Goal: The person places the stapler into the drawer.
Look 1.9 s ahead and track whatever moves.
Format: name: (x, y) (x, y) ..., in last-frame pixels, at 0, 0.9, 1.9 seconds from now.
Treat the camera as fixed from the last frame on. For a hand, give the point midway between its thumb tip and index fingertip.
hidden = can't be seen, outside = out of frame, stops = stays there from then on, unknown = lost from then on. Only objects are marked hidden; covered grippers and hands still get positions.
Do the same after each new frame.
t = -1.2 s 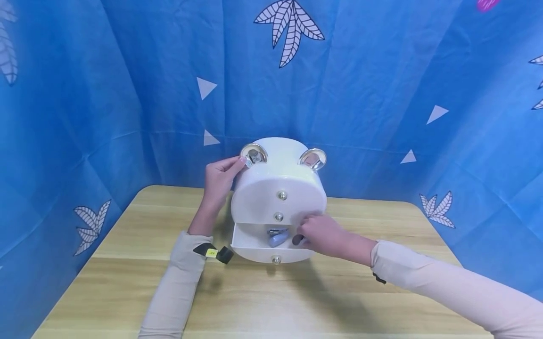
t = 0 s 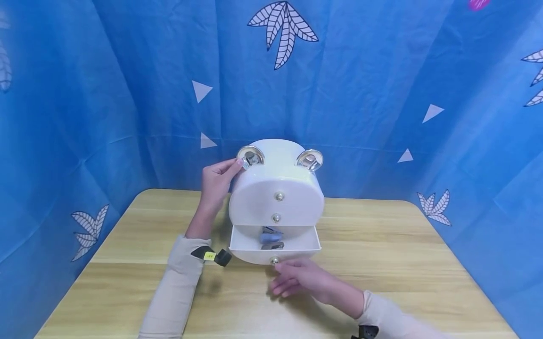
white drawer with gold knob: (275, 250) (275, 242) (274, 232)
right hand: (269, 272) (265, 258) (265, 242)

